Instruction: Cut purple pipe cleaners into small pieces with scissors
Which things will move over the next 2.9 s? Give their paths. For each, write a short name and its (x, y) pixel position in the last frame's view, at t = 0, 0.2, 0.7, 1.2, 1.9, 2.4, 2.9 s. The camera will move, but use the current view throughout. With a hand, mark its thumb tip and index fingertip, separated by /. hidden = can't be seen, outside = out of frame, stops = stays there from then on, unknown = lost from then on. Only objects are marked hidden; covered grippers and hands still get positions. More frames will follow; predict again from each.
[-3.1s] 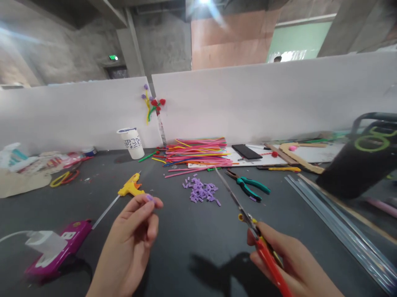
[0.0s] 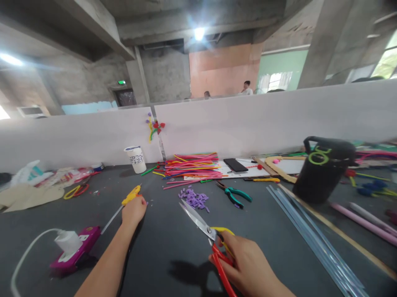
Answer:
scissors with red and yellow handles: (210, 233) (215, 228) (245, 225) (232, 229) (219, 230) (217, 231) (211, 235)
small purple pipe cleaner piece: (146, 203) (145, 202) hidden hidden (175, 217) (156, 195) (179, 213)
yellow hot glue gun: (131, 196) (132, 192) (217, 201) (267, 217) stops
left hand: (148, 202)/(147, 204) (146, 202)/(145, 205) (231, 241)/(235, 239) (259, 231)/(260, 231) (174, 216)/(174, 215) (162, 198)/(160, 197) (180, 216)/(179, 216)
right hand: (211, 253)/(221, 252) (216, 248)/(226, 247) (240, 247)/(247, 250) (239, 259)/(247, 257) (217, 250)/(227, 255) (216, 253)/(226, 258) (209, 256)/(220, 257)

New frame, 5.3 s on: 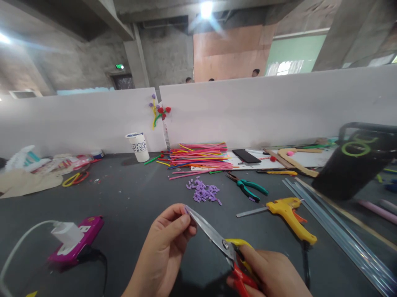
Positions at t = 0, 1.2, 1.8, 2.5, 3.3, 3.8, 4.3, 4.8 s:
scissors with red and yellow handles: hidden (229, 248) (227, 249) (232, 241) (242, 227) (231, 233) (223, 242) (221, 243)
small purple pipe cleaner piece: (187, 211) (191, 212) (190, 213) (194, 215) (234, 255) (205, 220) (187, 208) (185, 208)
left hand: (190, 217)/(190, 213) (196, 219)/(197, 219) (193, 216)/(194, 217) (196, 218)/(197, 218) (238, 256)/(236, 254) (208, 225)/(209, 226) (189, 214)/(191, 215) (187, 215)/(188, 215)

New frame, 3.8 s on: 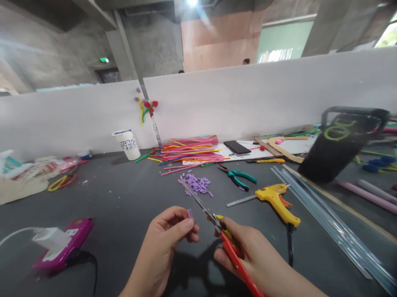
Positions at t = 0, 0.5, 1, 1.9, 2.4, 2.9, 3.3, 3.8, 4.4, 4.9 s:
scissors with red and yellow handles: (217, 224) (210, 232) (209, 234) (210, 235) (211, 235) (210, 235) (210, 235) (211, 233) stops
small purple pipe cleaner piece: (190, 214) (171, 203) (169, 203) (169, 204) (169, 204) (169, 203) (169, 205) (166, 204) (172, 204) (173, 207)
left hand: (193, 218)/(194, 219) (174, 209)/(175, 210) (171, 210)/(172, 210) (171, 210)/(173, 208) (172, 210)/(173, 208) (171, 211)/(172, 209) (171, 211)/(171, 209) (169, 209)/(170, 208) (175, 210)/(177, 210) (176, 211)/(177, 210)
right hand: (214, 252)/(223, 246) (207, 258)/(222, 253) (205, 260)/(221, 256) (205, 262)/(220, 256) (207, 260)/(222, 255) (206, 260)/(222, 257) (206, 262)/(223, 259) (206, 260)/(225, 262) (207, 258)/(223, 252) (209, 255)/(224, 253)

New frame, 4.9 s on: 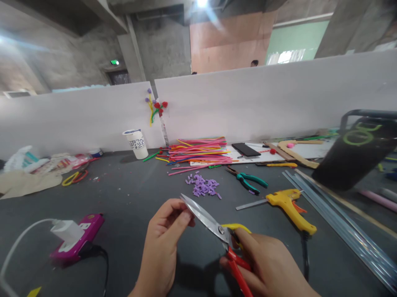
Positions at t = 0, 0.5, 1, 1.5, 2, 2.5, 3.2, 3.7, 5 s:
scissors with red and yellow handles: (223, 233) (235, 220) (242, 216) (242, 218) (239, 220) (231, 230) (226, 232) (226, 233) (239, 224)
small purple pipe cleaner piece: (187, 206) (201, 211) (235, 246) (235, 246) (214, 225) (195, 207) (188, 205) (188, 205) (233, 250)
left hand: (189, 211)/(190, 210) (204, 217)/(205, 220) (235, 249)/(231, 254) (238, 248)/(238, 252) (226, 240)/(230, 245) (198, 212)/(197, 216) (192, 210)/(192, 211) (191, 210)/(191, 212) (236, 252)/(236, 256)
right hand: (221, 258)/(237, 257) (228, 238)/(235, 249) (231, 232)/(235, 237) (234, 239)/(236, 244) (234, 237)/(238, 242) (227, 262)/(241, 251) (223, 258)/(238, 249) (224, 256)/(240, 250) (234, 243)/(237, 246)

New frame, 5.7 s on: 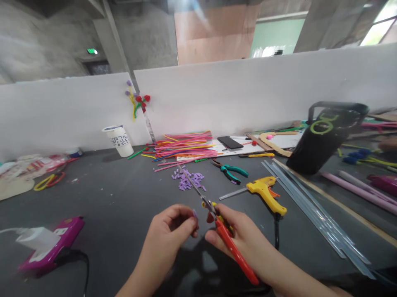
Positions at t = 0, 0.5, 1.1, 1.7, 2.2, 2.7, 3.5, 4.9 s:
scissors with red and yellow handles: (212, 211) (212, 228) (212, 227) (211, 225) (221, 212) (217, 213) (222, 201) (214, 214)
small purple pipe cleaner piece: (195, 214) (171, 204) (170, 203) (170, 203) (192, 215) (199, 220) (209, 229) (182, 204)
left hand: (197, 220)/(199, 222) (177, 210)/(177, 205) (175, 208)/(176, 205) (173, 208)/(174, 209) (193, 218)/(194, 223) (204, 237)/(209, 238) (207, 221)/(208, 241) (183, 210)/(183, 215)
right hand: (205, 234)/(213, 231) (205, 250)/(221, 242) (207, 248)/(223, 242) (209, 246)/(228, 244) (211, 227)/(214, 231) (210, 229)/(215, 231) (210, 220)/(214, 226) (206, 234)/(214, 229)

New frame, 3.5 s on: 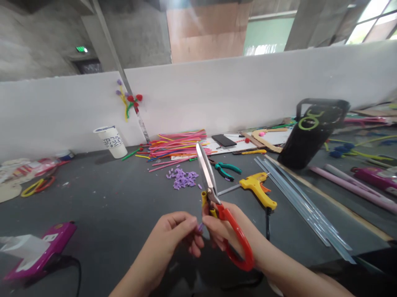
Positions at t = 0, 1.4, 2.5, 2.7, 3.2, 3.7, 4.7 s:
scissors with red and yellow handles: (213, 199) (205, 211) (212, 204) (215, 201) (216, 208) (210, 212) (207, 224)
small purple pipe cleaner piece: (200, 227) (174, 203) (200, 225) (200, 223) (202, 222) (176, 203) (170, 206)
left hand: (198, 219)/(199, 238) (175, 210)/(174, 214) (194, 229)/(197, 239) (195, 226)/(197, 233) (196, 229)/(200, 234) (179, 208)/(180, 210) (175, 212)/(178, 211)
right hand: (201, 218)/(206, 223) (197, 232)/(206, 227) (201, 221)/(203, 221) (201, 217)/(205, 221) (204, 221)/(207, 224) (204, 232)/(212, 227) (199, 243)/(213, 237)

